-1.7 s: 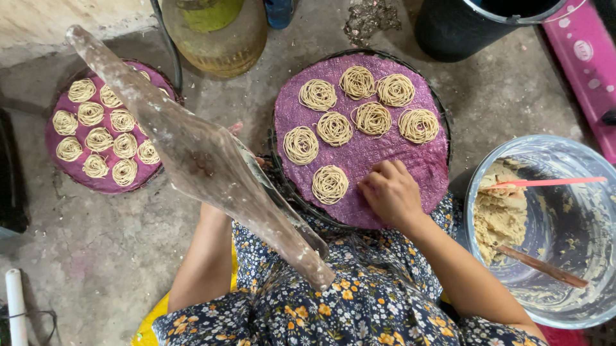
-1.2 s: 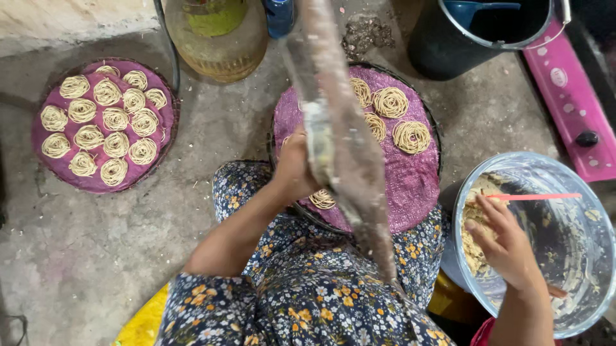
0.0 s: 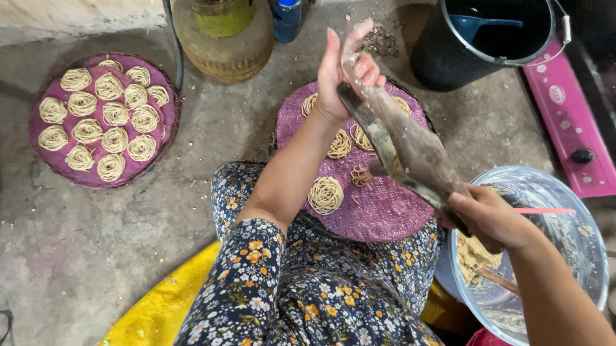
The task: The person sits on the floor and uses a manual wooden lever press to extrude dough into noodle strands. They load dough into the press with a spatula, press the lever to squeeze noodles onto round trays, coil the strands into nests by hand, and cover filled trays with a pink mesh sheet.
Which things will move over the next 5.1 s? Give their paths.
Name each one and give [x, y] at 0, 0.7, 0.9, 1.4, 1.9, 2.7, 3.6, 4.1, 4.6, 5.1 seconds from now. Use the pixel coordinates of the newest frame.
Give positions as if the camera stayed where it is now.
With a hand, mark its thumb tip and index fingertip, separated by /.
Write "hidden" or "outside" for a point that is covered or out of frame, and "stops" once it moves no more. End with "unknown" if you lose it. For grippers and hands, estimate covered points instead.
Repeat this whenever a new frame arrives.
wooden press handle with plunger: [418, 154] [402, 165] [415, 176] [413, 162] [460, 150] [437, 170] [447, 173] [450, 181] [487, 168] [423, 136]
wooden press handle with dough cylinder: [389, 159] [361, 150] [374, 163] [382, 152] [430, 150] [407, 164] [412, 163] [418, 172] [460, 155] [395, 140]
left hand: [326, 31]/[370, 21] [286, 18]/[341, 9] [306, 37]/[362, 33] [379, 148]/[383, 158] [371, 161]/[370, 126] [381, 50]/[411, 42] [375, 29]/[418, 24] [425, 153]/[433, 158] [417, 170]/[410, 169] [401, 162]/[403, 117]
right hand: [452, 199]/[438, 207] [439, 219]/[430, 199] [447, 233]/[436, 214] [446, 221]/[436, 201] [481, 218]/[457, 215] [464, 206]/[451, 221] [480, 225]/[467, 213] [488, 242]/[473, 230] [506, 226]/[492, 210] [450, 203]/[432, 195]

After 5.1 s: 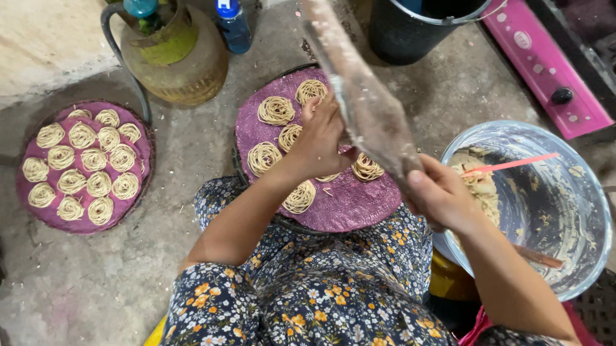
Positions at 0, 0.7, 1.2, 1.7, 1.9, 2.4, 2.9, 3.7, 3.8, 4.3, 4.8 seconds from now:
wooden press handle with plunger: [373, 115] [142, 204] [143, 201] [150, 213] [156, 213] [204, 199] [216, 211] [454, 164] [418, 191] outside [514, 193]
wooden press handle with dough cylinder: [348, 125] [199, 216] [202, 207] [210, 218] [215, 222] [266, 234] [280, 258] [414, 182] [405, 197] [402, 186] [392, 134]
left hand: [360, 145]/[352, 101] [191, 177]/[174, 154] [194, 179]/[180, 157] [196, 190]/[184, 166] [202, 193]/[191, 168] [241, 184]/[230, 161] [250, 202]/[239, 177] [400, 184]/[394, 179] [393, 194]/[384, 188] [401, 193]/[396, 178] [433, 159]/[436, 129]
right hand: [411, 176]/[397, 172] [347, 151]/[354, 146] [347, 148]/[345, 145] [332, 196]/[324, 188] [333, 196]/[333, 188] [460, 210]/[464, 201] [328, 193]/[330, 187] [431, 166]/[445, 133] [412, 182]/[430, 158] outside [472, 228]/[498, 215]

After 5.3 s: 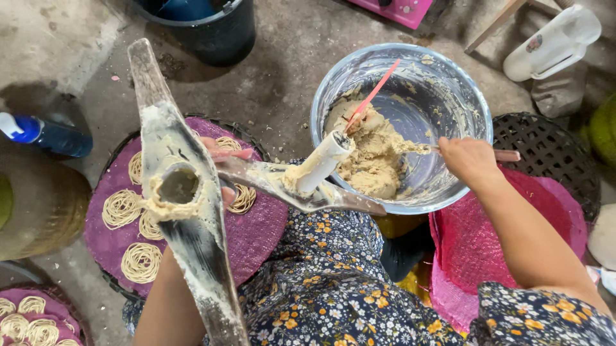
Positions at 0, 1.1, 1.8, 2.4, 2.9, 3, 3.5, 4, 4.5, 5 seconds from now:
wooden press handle with plunger: [300, 187] [311, 165] [325, 162] [338, 172] [337, 170] [338, 170] [336, 172] [346, 166] [336, 169] [327, 176]
wooden press handle with dough cylinder: [181, 190] [335, 150] [325, 121] [352, 131] [344, 128] [347, 128] [316, 120] [324, 119] [353, 133] [322, 127]
wooden spatula: [452, 151] [461, 112] [458, 86] [486, 95] [484, 81] [491, 78] [488, 73] [440, 114] [511, 75] [489, 102]
left hand: [233, 194]/[223, 160] [336, 146]/[331, 123] [328, 113]/[322, 94] [344, 123]/[335, 107] [337, 118]/[329, 103] [344, 122]/[335, 104] [327, 116]/[325, 98] [326, 112]/[323, 100] [353, 130]/[342, 110] [328, 124]/[319, 114]
right hand: [445, 151]/[447, 151] [490, 125]/[475, 103] [470, 95]/[481, 72] [431, 117]/[420, 106] [473, 99]/[486, 76] [452, 105]/[472, 81] [464, 85]/[485, 64] [434, 125]/[438, 103] [426, 110]/[454, 91] [440, 113]/[449, 91]

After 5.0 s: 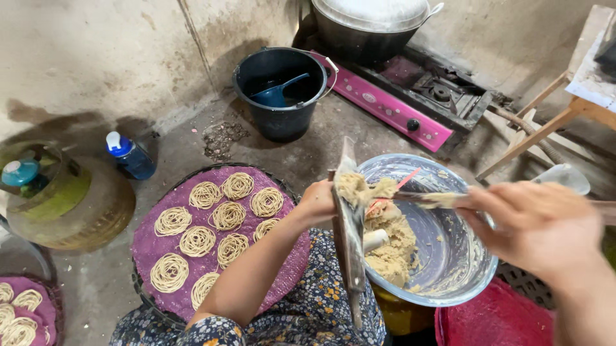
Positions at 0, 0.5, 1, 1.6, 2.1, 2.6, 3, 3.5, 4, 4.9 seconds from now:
wooden press handle with plunger: [344, 250] [366, 259] [352, 258] [347, 250] [371, 240] [373, 250] [367, 257] [342, 252] [318, 217] [278, 217]
wooden press handle with dough cylinder: [348, 207] [382, 220] [361, 209] [353, 199] [379, 204] [380, 206] [358, 200] [284, 171] [222, 151] [246, 231]
wooden spatula: [481, 203] [471, 195] [476, 198] [480, 202] [445, 213] [438, 213] [438, 214] [430, 228] [425, 252] hidden
left hand: [354, 205]/[348, 196] [377, 221]/[372, 202] [363, 208]/[357, 198] [358, 205]/[351, 198] [378, 198]/[373, 184] [377, 203]/[372, 193] [361, 200]/[363, 189] [308, 200]/[321, 174] [255, 172]/[263, 146] [248, 251]/[250, 234]
right hand: [447, 207]/[454, 192] [419, 213]/[423, 203] [467, 207]/[479, 198] [475, 208]/[484, 194] [443, 225]/[454, 215] [427, 218]/[437, 210] [431, 227]/[436, 219] [431, 238]/[433, 226] [411, 248]/[411, 226] [299, 275]/[290, 226]

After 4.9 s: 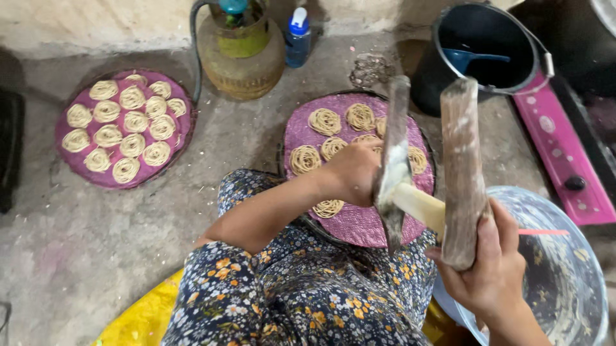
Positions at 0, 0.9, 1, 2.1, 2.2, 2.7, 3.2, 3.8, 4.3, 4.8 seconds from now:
wooden press handle with plunger: [464, 192] [578, 227] outside [545, 291] [561, 295] [572, 271] [521, 232] [447, 221] [458, 240] [439, 245]
wooden press handle with dough cylinder: [395, 178] [479, 210] [526, 236] [546, 251] [543, 264] [499, 242] [444, 247] [403, 219] [410, 220] [390, 217]
left hand: [384, 194]/[397, 182] [480, 237]/[510, 213] [516, 257]/[553, 225] [581, 286]/[545, 211] [581, 272]/[537, 199] [513, 122]/[525, 146] [443, 166]/[509, 88] [371, 92]/[395, 113] [363, 89]/[389, 116] [345, 92]/[371, 123]
right hand: [432, 248]/[491, 211] [556, 314]/[602, 237] outside/[554, 276] [501, 319]/[534, 293] [511, 320]/[524, 294] [542, 339]/[504, 275] [557, 325]/[451, 298] [473, 275]/[440, 248] [486, 307]/[464, 279] [469, 318]/[447, 282]

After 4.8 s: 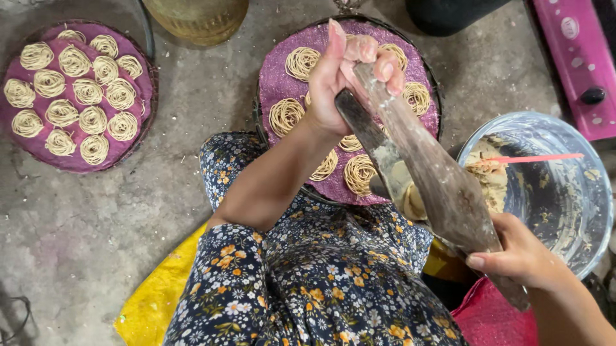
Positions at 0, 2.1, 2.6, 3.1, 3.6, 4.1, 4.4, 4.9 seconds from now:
wooden press handle with plunger: [450, 197] hidden hidden hidden [174, 139] [199, 131] [222, 109] [229, 110]
wooden press handle with dough cylinder: [395, 171] hidden hidden hidden [216, 139] [227, 136] [244, 132] [255, 139]
round dark pink mesh sheet: [496, 315] [496, 315] outside outside [422, 135] [357, 118] [359, 117] [347, 106]
right hand: [479, 261]/[455, 225] outside [459, 302]/[456, 305] outside [421, 32]/[421, 41] [450, 101]/[462, 93] [445, 130]/[456, 113] [435, 110]/[450, 93]

